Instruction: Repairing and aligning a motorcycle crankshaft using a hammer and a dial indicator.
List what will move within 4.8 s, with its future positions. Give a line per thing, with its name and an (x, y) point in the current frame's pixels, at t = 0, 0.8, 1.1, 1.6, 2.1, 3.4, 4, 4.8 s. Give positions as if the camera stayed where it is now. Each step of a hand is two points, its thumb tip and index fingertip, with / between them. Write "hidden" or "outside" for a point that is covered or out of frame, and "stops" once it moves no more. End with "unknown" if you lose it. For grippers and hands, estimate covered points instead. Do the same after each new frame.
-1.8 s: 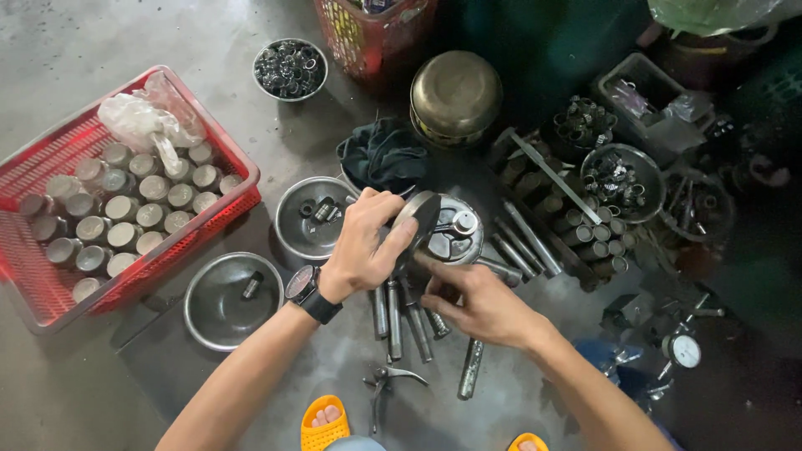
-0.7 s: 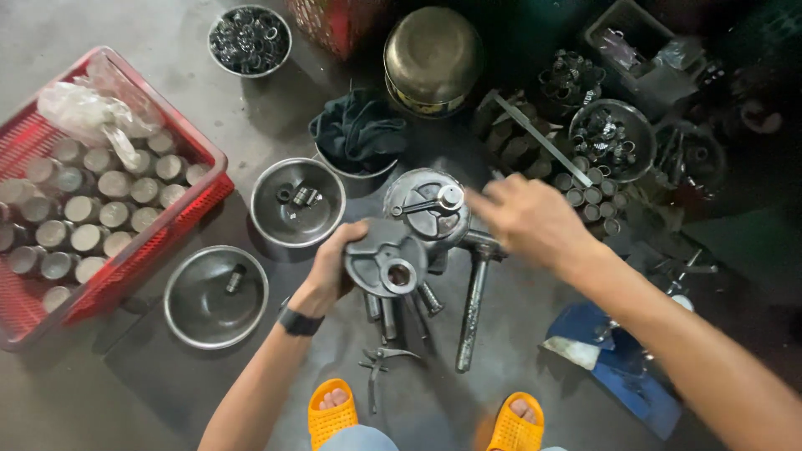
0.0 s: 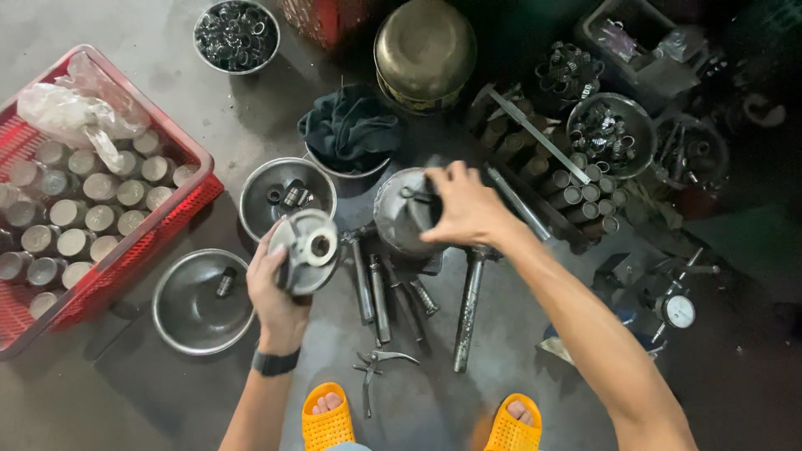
grey crankshaft half with pin hole: (305, 252) (426, 210) (428, 207) (425, 217) stops
crankshaft half with connecting rod: (432, 207) (558, 247) (553, 245) (523, 315) (458, 350) (437, 203) stops
left hand: (280, 248)/(288, 218) (415, 198)/(406, 176) (415, 200)/(401, 186) (481, 281)/(478, 246) (442, 315)/(439, 329) (411, 184)/(398, 215) (407, 194)/(397, 217) (416, 201)/(407, 220)
right hand: (432, 243)/(432, 172) (591, 258)/(545, 223) (587, 256)/(541, 222) (564, 284)/(517, 288) (473, 287)/(451, 306) (486, 227)/(482, 223) (420, 251)/(455, 191) (416, 252)/(456, 188)

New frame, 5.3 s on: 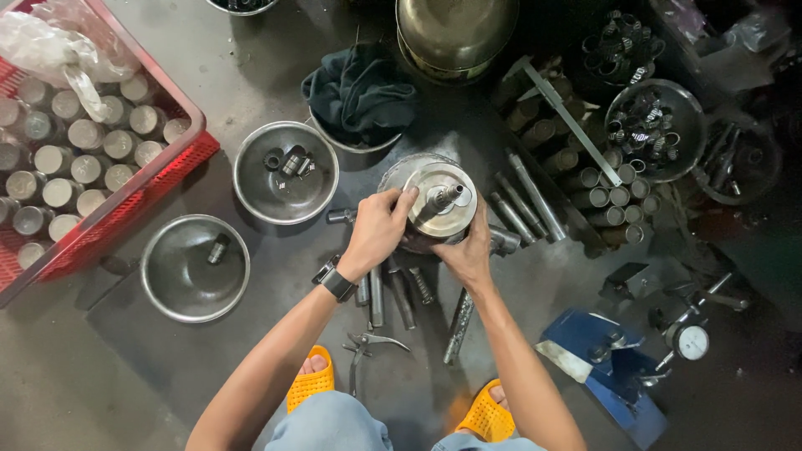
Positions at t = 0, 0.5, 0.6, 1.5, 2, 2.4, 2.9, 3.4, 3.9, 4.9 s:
crankshaft half with connecting rod: (440, 202) (442, 212) (440, 217) (443, 237) (445, 248) (444, 231) (442, 210) (441, 205) (439, 207) (432, 201)
steel punch rod: (402, 299) (402, 299) (402, 299) (402, 299) (402, 299) (402, 299) (402, 299) (400, 285) (535, 252) (479, 196)
left hand: (415, 190)/(401, 210) (417, 204)/(403, 222) (417, 208)/(402, 223) (420, 237)/(405, 243) (419, 236)/(408, 241) (419, 225)/(399, 235) (419, 201)/(402, 217) (421, 199)/(403, 222) (418, 195)/(399, 221) (418, 196)/(398, 217)
right hand: (418, 239)/(465, 184) (418, 255)/(469, 185) (420, 254)/(469, 190) (449, 234)/(466, 204) (469, 241)/(469, 221) (444, 237)/(466, 203) (426, 245)/(472, 192) (396, 299)/(407, 294) (529, 253)/(527, 234) (476, 197)/(474, 179)

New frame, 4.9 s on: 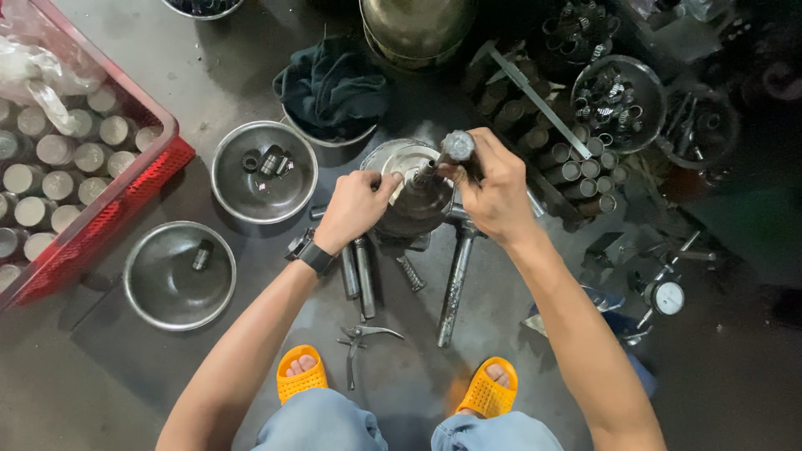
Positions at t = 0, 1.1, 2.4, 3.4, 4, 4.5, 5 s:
crankshaft half with connecting rod: (412, 179) (428, 190) (429, 195) (424, 197) (423, 201) (417, 193) (416, 195)
large steel hammer: (459, 273) (459, 273) (648, 126) (560, 258) (556, 183) (557, 207) (557, 229)
left hand: (398, 175)/(380, 199) (453, 183)/(448, 157) (460, 190)/(459, 162) (458, 181)/(456, 158) (451, 191)/(452, 166) (451, 188)/(448, 164) (451, 196)/(447, 171)
right hand: (453, 165)/(449, 147) (514, 183)/(517, 180) (676, 176)/(636, 195) (573, 274)/(540, 281) (565, 210)/(543, 237) (627, 220)/(620, 250) (565, 257)/(574, 301)

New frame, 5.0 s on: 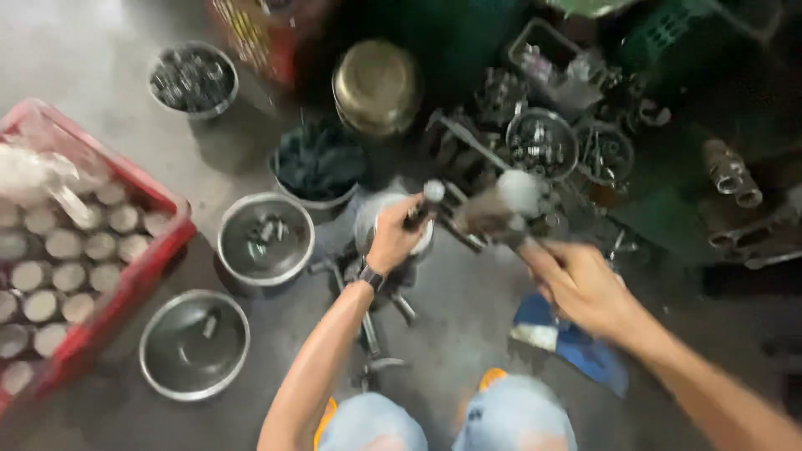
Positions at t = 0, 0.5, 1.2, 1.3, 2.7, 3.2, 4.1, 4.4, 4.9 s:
grey crankshaft half with pin hole: (441, 237) (441, 237) (441, 237) (441, 237) (441, 237) (441, 237) (322, 268) (357, 280) (422, 250)
crankshaft half with connecting rod: (409, 225) (413, 226) (414, 230) (410, 228) (418, 226) (418, 226) (345, 251) (388, 269) (420, 221)
large steel hammer: (516, 232) (530, 267) (474, 199) (478, 195) (459, 290) (453, 292) (457, 312) stops
steel punch rod: (429, 198) (422, 198) (432, 209) (429, 206) (383, 259) (407, 323) stops
left hand: (434, 224)/(428, 205) (434, 213)/(427, 203) (436, 223)/(433, 206) (434, 220)/(430, 203) (414, 282)/(407, 265) (394, 291)/(375, 274) (280, 249)/(322, 225) (328, 253)/(356, 243) (353, 236)/(401, 253)
right hand: (525, 246)/(540, 279) (553, 275)/(524, 288) (486, 209)/(494, 232) (491, 210)/(492, 237) (456, 287)/(462, 283) (455, 270)/(462, 250) (414, 281)/(408, 271) (421, 286)/(416, 253) (414, 212)/(423, 201)

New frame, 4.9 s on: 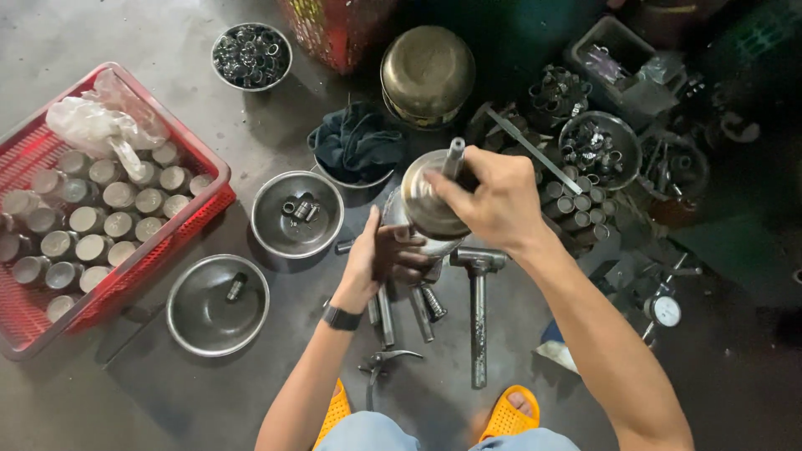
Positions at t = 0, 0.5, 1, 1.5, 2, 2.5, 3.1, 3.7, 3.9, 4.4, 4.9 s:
crankshaft half with connecting rod: (440, 193) (425, 201) (433, 212) (433, 212) (433, 212) (437, 211) (440, 215) (436, 205) (442, 206) (436, 203) (436, 203)
large steel hammer: (477, 304) (477, 304) (477, 304) (477, 304) (474, 293) (547, 262) (568, 193) (638, 161) (662, 151) (530, 256) (480, 278)
steel punch rod: (421, 314) (421, 314) (421, 314) (404, 323) (433, 168) (460, 173) (468, 184) (460, 175) (470, 172) (457, 131) (405, 316)
left hand: (372, 206)/(421, 232) (386, 231)/(383, 220) (394, 290)/(389, 286) (413, 330)/(409, 339) (449, 209)/(447, 191) (467, 189)/(464, 174) (469, 206)/(462, 191) (462, 200)/(459, 181) (466, 205)/(466, 184) (467, 170)/(468, 153) (410, 328)/(398, 325)
right hand: (432, 179)/(444, 169) (422, 192)/(435, 191) (479, 219)/(480, 220) (420, 345)/(420, 344) (469, 293)/(483, 293) (525, 270)/(524, 276) (566, 207)/(542, 229) (570, 192)/(573, 205) (527, 213)/(530, 219) (517, 263)/(519, 266) (473, 282)/(488, 269)

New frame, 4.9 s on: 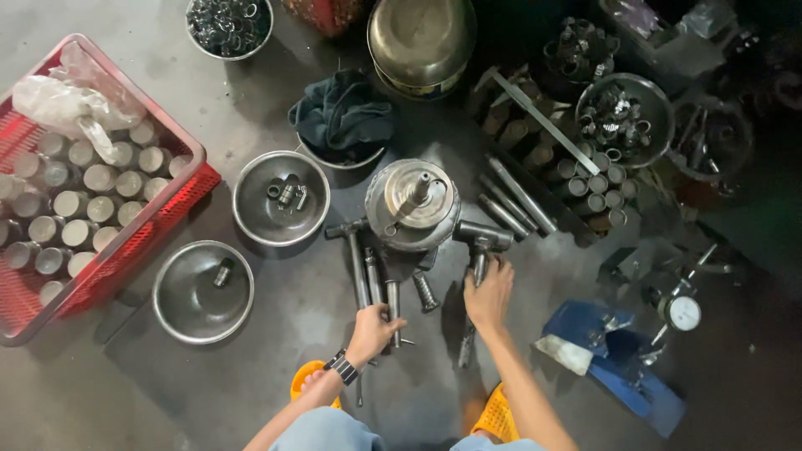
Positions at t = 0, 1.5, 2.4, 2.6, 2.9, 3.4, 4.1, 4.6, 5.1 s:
grey crankshaft half with pin hole: (415, 213) (276, 233) (270, 270) (262, 280) (275, 288) (304, 281) (321, 274) (315, 255) (352, 249)
crankshaft half with connecting rod: (417, 194) (295, 217) (301, 260) (295, 278) (308, 283) (333, 275) (339, 249) (346, 282) (379, 256)
large steel hammer: (479, 269) (283, 412) stops
steel punch rod: (393, 311) (377, 321) stops
left hand: (402, 320)/(391, 315) (225, 223)/(253, 206) (247, 245)/(290, 217) (235, 253)/(290, 225) (237, 259)/(286, 234) (254, 265)/(290, 229) (321, 279)/(291, 229) (272, 188)/(367, 190) (309, 211)/(361, 217)
right hand: (471, 272)/(488, 258) (353, 295)/(349, 270) (361, 299)/(356, 277) (365, 296)/(362, 275) (372, 289)/(373, 276) (381, 305)/(372, 288) (351, 218)/(347, 199) (367, 175)/(352, 158) (370, 149)/(359, 159)

